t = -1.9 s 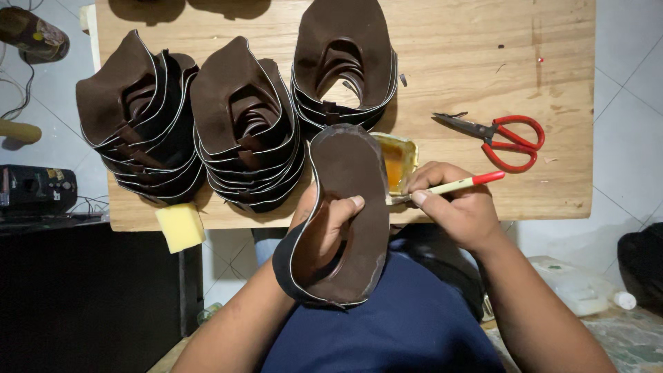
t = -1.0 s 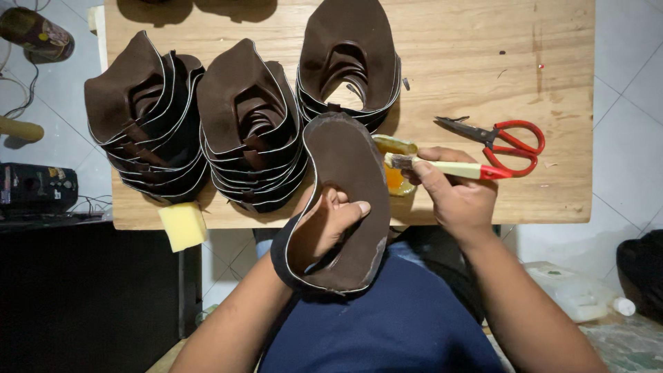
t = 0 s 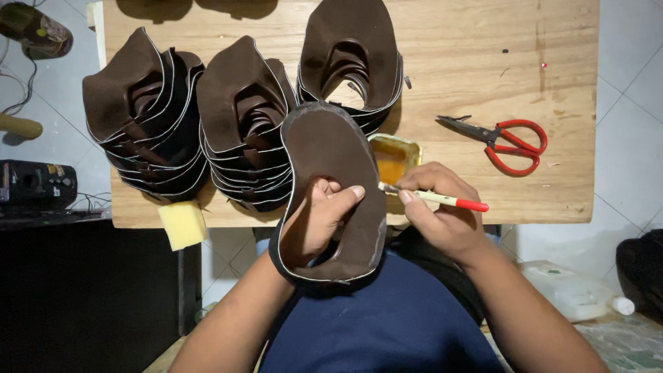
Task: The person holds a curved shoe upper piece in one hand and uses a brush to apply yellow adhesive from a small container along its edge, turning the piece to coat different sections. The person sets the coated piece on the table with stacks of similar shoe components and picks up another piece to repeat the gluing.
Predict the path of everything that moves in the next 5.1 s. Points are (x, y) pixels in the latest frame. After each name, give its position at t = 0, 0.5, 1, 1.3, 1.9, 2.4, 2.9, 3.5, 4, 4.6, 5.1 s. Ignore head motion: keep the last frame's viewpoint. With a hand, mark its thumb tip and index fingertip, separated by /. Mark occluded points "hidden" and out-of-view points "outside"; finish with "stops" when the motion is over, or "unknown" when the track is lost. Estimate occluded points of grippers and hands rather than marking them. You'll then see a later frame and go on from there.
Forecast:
glue brush with cream and red handle: (433, 197) (422, 156) (431, 173) (445, 168) (431, 170) (440, 181) (433, 180) (433, 188) (431, 197) (424, 197) (441, 174)
brown and black shoe upper: (331, 195) (333, 197) (321, 192) (332, 195) (336, 195) (334, 192) (335, 192) (331, 189) (329, 184) (327, 184) (329, 177)
left hand: (363, 192)/(363, 208) (349, 190)/(344, 171) (333, 187)/(333, 170) (354, 194)/(343, 185) (360, 202)/(342, 212) (362, 193)/(344, 195) (366, 194)/(351, 194) (359, 190)/(339, 208) (350, 175)/(340, 196) (349, 174)/(340, 188) (359, 192)/(347, 182)
right hand: (405, 194)/(407, 186) (405, 161)/(408, 150) (418, 179)/(422, 169) (426, 174)/(420, 164) (412, 173)/(410, 159) (417, 182)/(414, 172) (412, 183)/(412, 173) (411, 191)/(409, 181) (408, 201)/(406, 190) (400, 200)/(400, 186) (421, 176)/(417, 166)

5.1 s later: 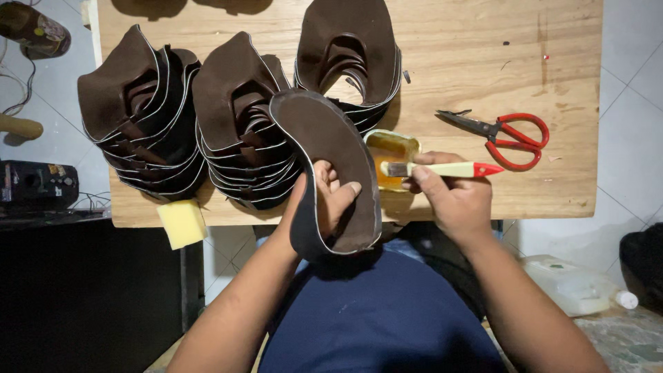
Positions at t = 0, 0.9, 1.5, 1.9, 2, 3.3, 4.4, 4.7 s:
glue brush with cream and red handle: (442, 170) (461, 146) (430, 150) stops
brown and black shoe upper: (329, 174) (322, 174) (334, 164) (329, 116) (347, 67) outside outside outside
left hand: (359, 188)/(347, 179) (347, 182)/(344, 176) (352, 173)/(348, 176) (307, 182)/(310, 163) (309, 186)/(311, 172) (306, 219)/(310, 210) (308, 216)/(308, 212) (330, 179)/(323, 147)
right hand: (422, 172)/(418, 162) (453, 141)/(447, 135) (396, 265)/(391, 217) (374, 209)/(371, 187) (376, 180)/(373, 158) outside (308, 134)/(314, 135) (414, 194)/(405, 193)

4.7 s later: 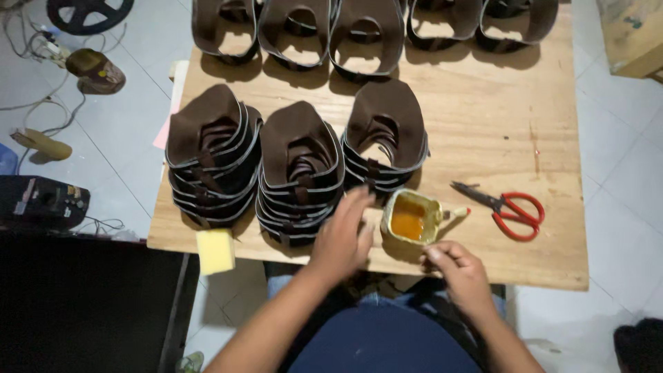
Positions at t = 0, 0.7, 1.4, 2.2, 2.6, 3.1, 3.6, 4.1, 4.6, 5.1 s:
brown and black shoe upper: (384, 126) (384, 126) (407, 105) (565, 188) (545, 183) (558, 198) (466, 194) (536, 181) (580, 182) (407, 199)
short stack of brown shoe uppers: (384, 142) (384, 142) (399, 122) (542, 202) (530, 211) stops
left hand: (369, 227)/(368, 199) (370, 160)/(374, 157) (394, 171)/(395, 148) (494, 269)/(508, 235) (493, 286)/(503, 246) (492, 239)/(500, 236) (471, 233)/(475, 239) (466, 263)/(470, 257) (435, 258)/(441, 250) (426, 240)/(426, 201)
right hand: (435, 252)/(426, 251) (458, 288)/(453, 284) (465, 290)/(461, 286) (543, 260)/(570, 246) (522, 238)/(529, 223) (591, 252)/(625, 255) (474, 299)/(516, 269) (500, 222)/(537, 196) (572, 196)/(602, 186) (465, 279)/(481, 251)

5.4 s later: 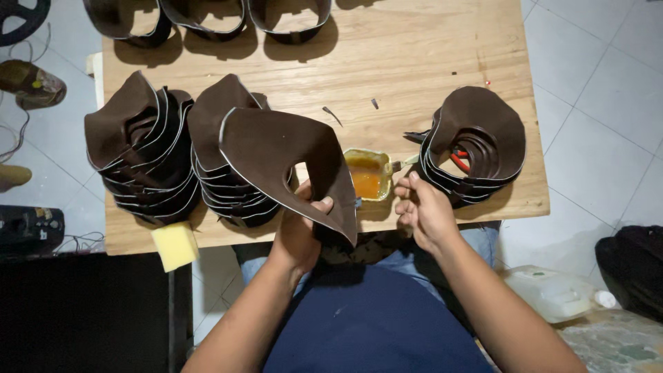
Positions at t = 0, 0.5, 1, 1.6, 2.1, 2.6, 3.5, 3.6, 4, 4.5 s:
glue brush with cream and red handle: (404, 164) (404, 155) (406, 136) (421, 185) (395, 162) (373, 162) (378, 159) (377, 162) (390, 154) (377, 169)
brown and black shoe upper: (293, 171) (282, 178) (285, 191) (279, 221) (285, 229) (285, 216) (288, 218) (288, 218) (287, 217) (279, 198)
small square glue container: (366, 175) (366, 175) (353, 169) (365, 186) (361, 173) (368, 174) (369, 174) (369, 173) (369, 180) (365, 185)
left hand: (328, 202)/(330, 174) (317, 208)/(318, 179) (318, 211)/(318, 173) (321, 227)/(331, 201) (324, 219)/(325, 190) (333, 227)/(335, 204) (337, 232)/(339, 202) (337, 232)/(339, 202) (340, 232)/(342, 209) (334, 215)/(344, 198)
right hand: (414, 171)/(403, 180) (399, 144)/(390, 149) (398, 144)/(391, 145) (421, 186)/(401, 177) (385, 176)/(388, 159) (365, 171)/(363, 163) (373, 169)/(371, 159) (372, 173)/(373, 164) (384, 161)/(381, 163) (373, 174)/(370, 168)

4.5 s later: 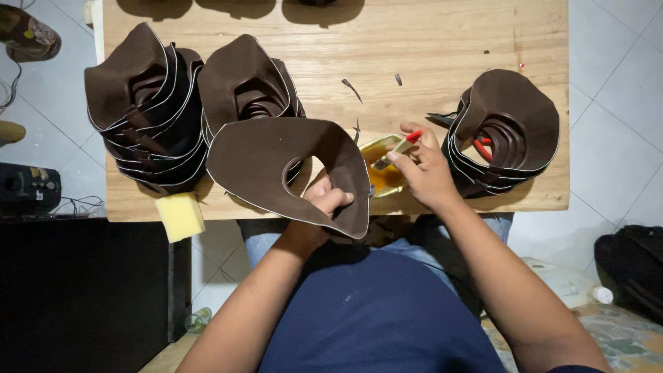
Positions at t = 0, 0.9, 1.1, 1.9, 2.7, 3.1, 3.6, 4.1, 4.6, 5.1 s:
glue brush with cream and red handle: (397, 150) (419, 179) (438, 173) (412, 158) (410, 167) (416, 174) (408, 182) (412, 198) (415, 166) (409, 187)
brown and black shoe upper: (292, 174) (294, 168) (306, 163) (331, 153) (336, 160) (330, 157) (335, 158) (334, 182) (358, 203) (364, 208)
left hand: (349, 195)/(359, 179) (335, 175)/(348, 177) (343, 171)/(353, 169) (363, 180)/(371, 182) (360, 178)/(367, 172) (358, 179)/(363, 178) (359, 178)/(364, 166) (350, 174)/(350, 169) (358, 190)/(357, 178) (354, 175)/(358, 161)
right hand: (391, 156)/(388, 149) (415, 186)/(415, 176) (426, 180)/(425, 172) (399, 166)/(404, 153) (396, 175)/(397, 160) (401, 181)/(400, 168) (398, 192)/(393, 180) (400, 206)/(398, 195) (396, 177)/(399, 164) (392, 198)/(394, 187)

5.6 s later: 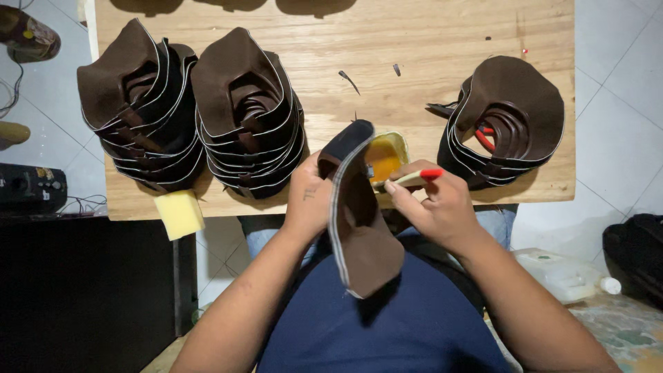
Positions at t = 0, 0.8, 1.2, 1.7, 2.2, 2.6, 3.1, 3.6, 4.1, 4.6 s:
glue brush with cream and red handle: (406, 180) (407, 184) (405, 178) (404, 155) (434, 167) (389, 184) (391, 182) (410, 171) (424, 163) (426, 167)
brown and black shoe upper: (358, 207) (342, 189) (313, 178) (285, 159) (369, 195) (440, 192) (444, 197) (424, 173) (373, 189) (345, 180)
left hand: (349, 166)/(352, 164) (351, 168)/(352, 153) (353, 175)/(354, 153) (332, 176)/(343, 159) (350, 165)/(349, 154) (355, 162)/(361, 135) (360, 160)/(364, 132) (362, 153)/(362, 141) (355, 146)/(359, 135) (354, 148)/(361, 152)
right hand: (394, 190)/(396, 179) (393, 189)/(396, 175) (392, 180)/(393, 166) (392, 163)/(395, 150) (418, 181)/(418, 171) (397, 188)/(398, 151) (377, 200)/(370, 139) (399, 178)/(397, 143) (405, 177)/(403, 165) (407, 178)/(408, 168)

